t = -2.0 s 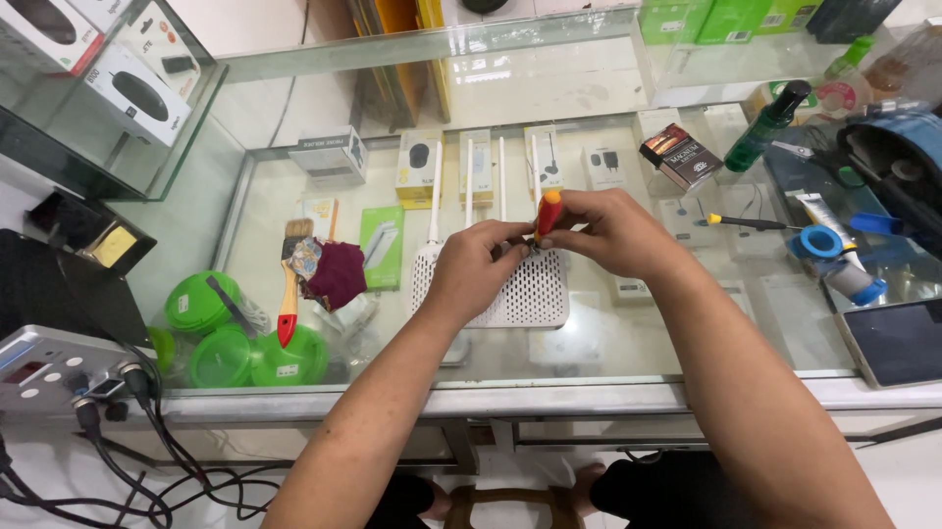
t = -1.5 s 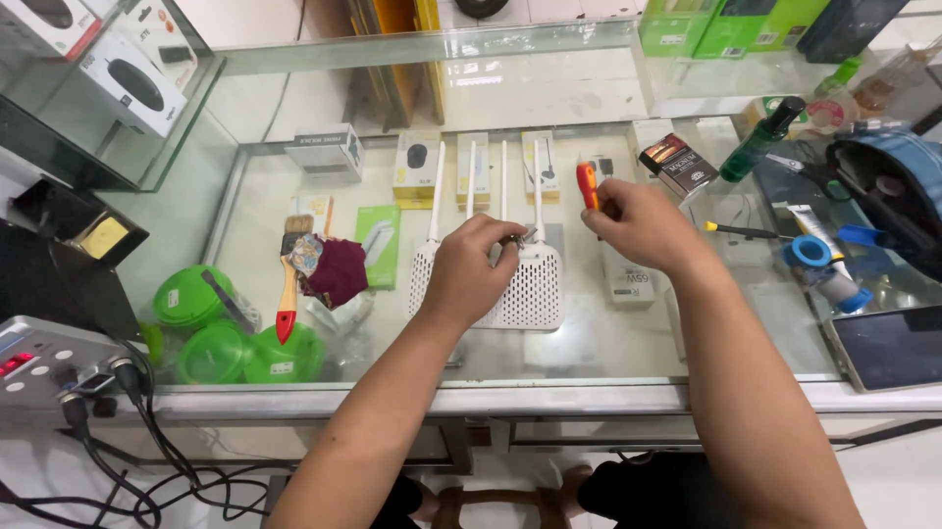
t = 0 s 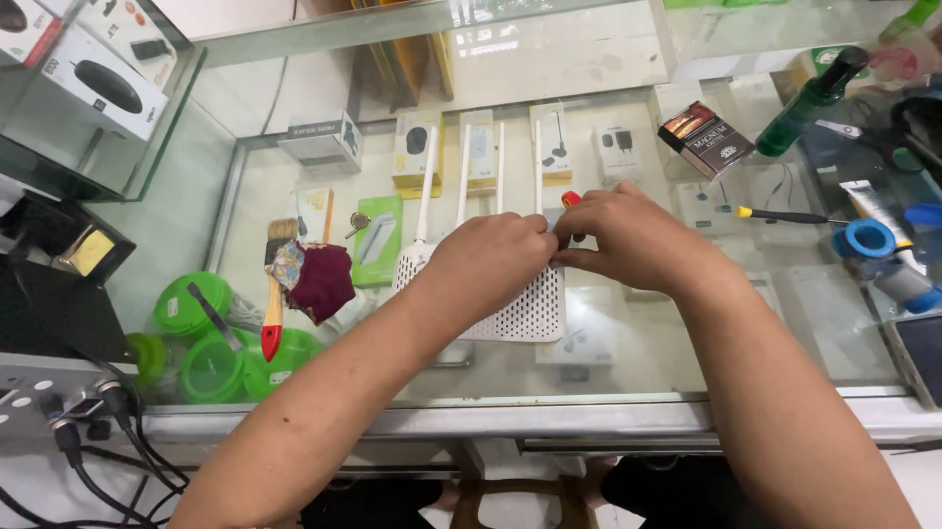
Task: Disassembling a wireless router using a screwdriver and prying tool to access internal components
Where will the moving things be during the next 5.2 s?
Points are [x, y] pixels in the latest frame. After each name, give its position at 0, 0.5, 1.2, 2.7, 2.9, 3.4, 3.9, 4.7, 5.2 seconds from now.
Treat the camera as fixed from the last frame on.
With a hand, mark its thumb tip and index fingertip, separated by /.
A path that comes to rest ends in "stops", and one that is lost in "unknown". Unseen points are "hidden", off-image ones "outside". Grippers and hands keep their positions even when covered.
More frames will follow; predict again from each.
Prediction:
left hand: [522, 246]/[533, 249] [525, 245]/[535, 251] [512, 295]/[507, 222] [533, 337]/[501, 236] stops
right hand: [555, 261]/[566, 257] [557, 260]/[566, 258] [557, 261]/[559, 254] [548, 262]/[549, 257] [545, 273]/[544, 267] [543, 262]/[540, 251] [536, 252]/[557, 250] [549, 251]/[544, 245] [543, 262]/[537, 255]

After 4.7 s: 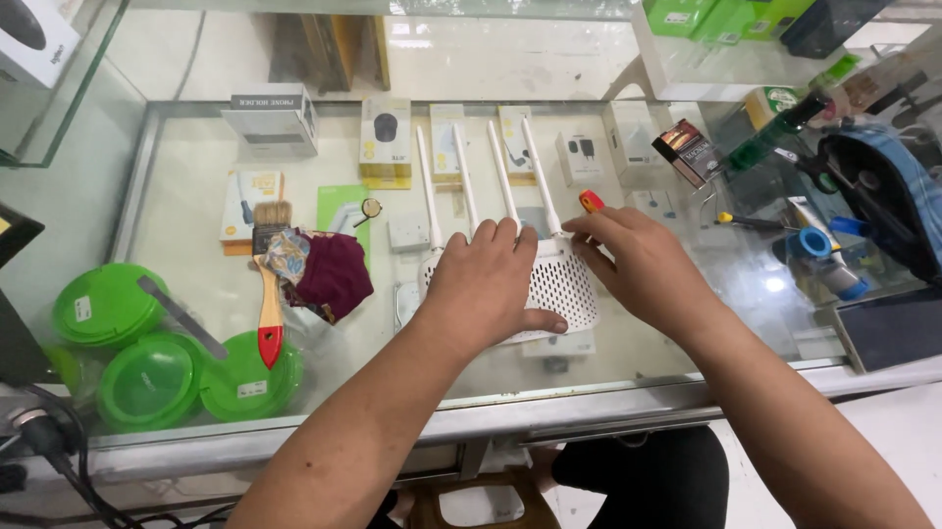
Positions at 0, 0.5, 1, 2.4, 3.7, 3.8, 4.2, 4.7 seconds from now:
left hand: [567, 329]/[525, 233] [568, 331]/[525, 234] [568, 329]/[525, 234] [571, 325]/[526, 231] [568, 327]/[524, 231] [568, 326]/[524, 231] [564, 321]/[520, 226] [537, 251]/[537, 234]
right hand: [580, 247]/[578, 241] [575, 258]/[569, 251] [571, 255]/[573, 250] [565, 254]/[564, 249] [562, 249]/[569, 248] [562, 249]/[567, 243] [551, 266]/[558, 262] [568, 314]/[579, 234]

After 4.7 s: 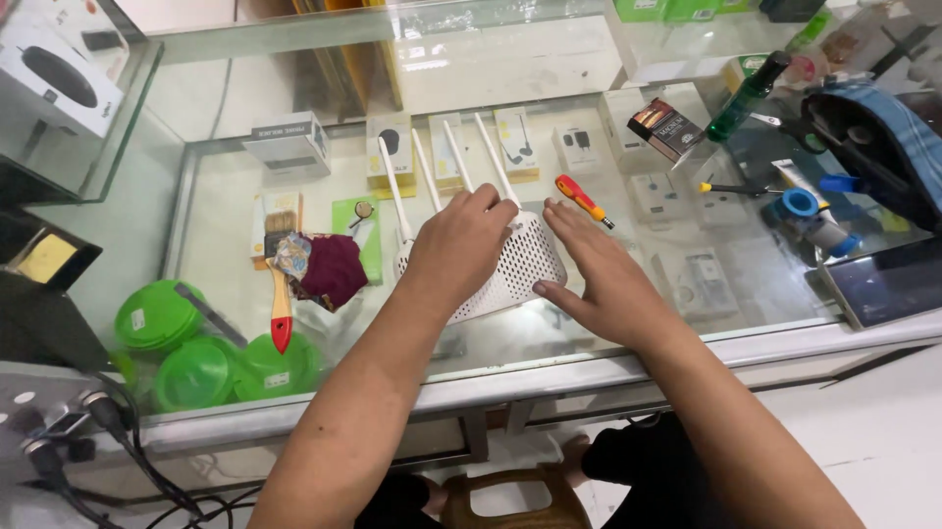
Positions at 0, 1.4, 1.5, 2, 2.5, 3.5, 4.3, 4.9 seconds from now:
white wireless router with four antennas: [486, 267] [485, 277] [487, 277] [486, 273] [482, 273] [470, 274] [452, 275] [474, 270]
white sticker strip: hidden hidden hidden hidden [462, 242] [455, 240] [284, 192] [513, 484]
left hand: [510, 235]/[509, 220] [525, 226]/[529, 221] [520, 231]/[531, 226] [515, 226]/[509, 224] [442, 163]/[449, 163] [429, 197]/[440, 217] [224, 185]/[262, 179] [464, 418]/[483, 401]
right hand: [539, 289]/[541, 214] [527, 301]/[537, 226] [527, 302]/[538, 226] [525, 306]/[538, 227] [524, 306]/[534, 228] [495, 313]/[504, 231] [484, 314]/[471, 242] [514, 466]/[496, 415]

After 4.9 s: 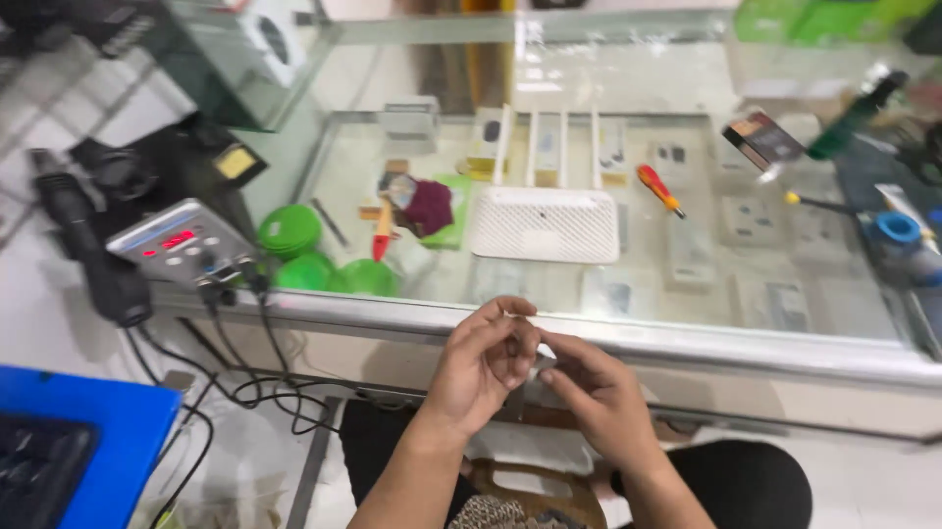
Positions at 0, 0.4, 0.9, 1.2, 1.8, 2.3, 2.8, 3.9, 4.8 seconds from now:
white wireless router with four antennas: [545, 225] [545, 225] [545, 225] [545, 225] [545, 225] [545, 225] [545, 225] [546, 221] [542, 264]
red and yellow screwdriver: [659, 190] [659, 190] [659, 190] [659, 190] [659, 190] [659, 190] [659, 190] [659, 190] [619, 200]
white sticker strip: [542, 354] [593, 356] [683, 318] [680, 287] [674, 238] [670, 199] [502, 353] [324, 159] [324, 159]
left hand: [513, 316]/[531, 310] [582, 370]/[612, 358] [534, 418]/[564, 411] [504, 423]/[533, 424] [503, 438]/[528, 439] [488, 445]/[513, 438] [486, 353]/[479, 341] [549, 247]/[533, 190] [639, 182]/[651, 162]
right hand: [546, 372]/[540, 329] [600, 360]/[578, 333] [679, 329]/[660, 315] [705, 219]/[664, 177] [671, 215]/[657, 199] [659, 205]/[654, 192] [498, 376]/[491, 333] [686, 217]/[689, 195] [611, 231]/[611, 219]

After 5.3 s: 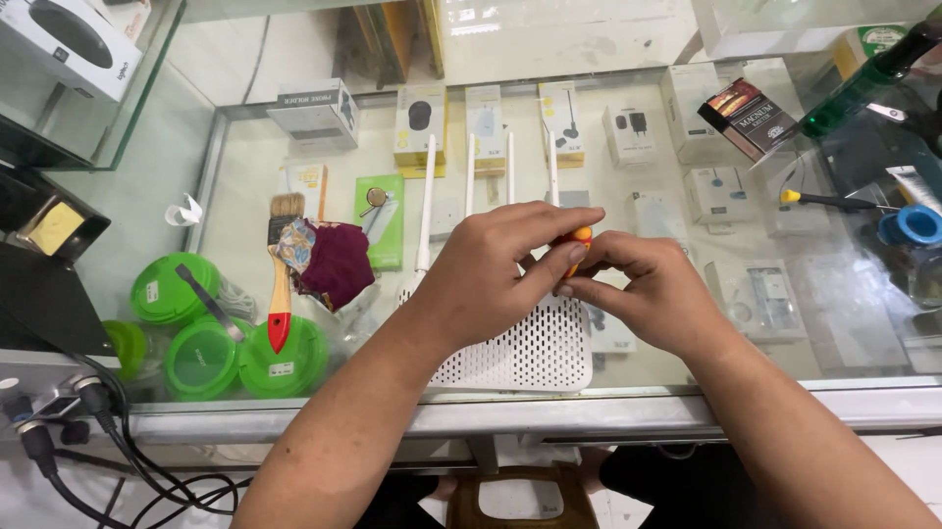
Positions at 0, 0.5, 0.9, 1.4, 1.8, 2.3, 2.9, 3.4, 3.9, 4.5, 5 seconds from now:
red and yellow screwdriver: [574, 250] [719, 154] [688, 151] [688, 145] [664, 158] [655, 159] [649, 160] [597, 144] [591, 173] [585, 180] [646, 136]
left hand: [580, 247]/[601, 213] [308, 149]/[330, 122] [128, 313]/[154, 296] [366, 209]/[363, 212] [369, 206]/[366, 206] [380, 197]/[386, 197] [412, 195]/[408, 192] [487, 141]/[489, 133] [495, 162]/[499, 163] [510, 169]/[512, 180] [414, 308]/[414, 285]
right hand: [564, 287]/[570, 274] [687, 182]/[705, 173] [669, 180]/[682, 177] [663, 182]/[682, 174] [653, 189]/[669, 174] [648, 193]/[660, 173] [639, 195]/[650, 177] [574, 169]/[591, 141] [577, 190]/[599, 165] [557, 199]/[582, 176] [616, 163]/[623, 145]

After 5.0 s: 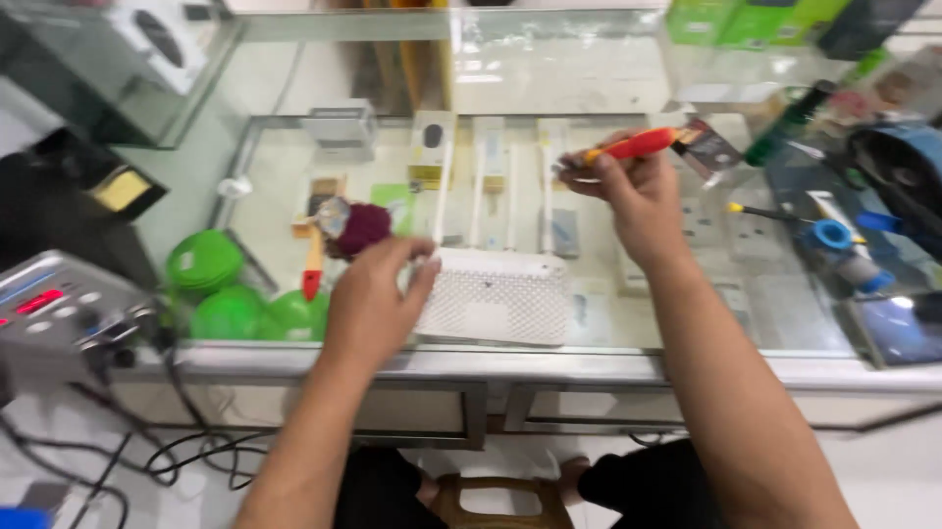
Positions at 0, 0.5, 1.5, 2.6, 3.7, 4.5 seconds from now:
white wireless router with four antennas: [487, 297] [493, 302] [491, 296] [493, 294] [521, 301] [521, 301]
red and yellow screwdriver: [621, 150] [469, 218] [539, 207] [548, 225] [556, 246] [558, 220]
left hand: [435, 264]/[435, 248] [434, 345]/[433, 310] [438, 324]/[430, 293] [439, 312]/[438, 287] [580, 207]/[530, 215] [569, 224]/[546, 207]
right hand: [597, 161]/[603, 150] [468, 239]/[459, 226] [528, 232]/[523, 211] [553, 243]/[543, 250] [551, 268]/[529, 249] [554, 258]/[542, 259]

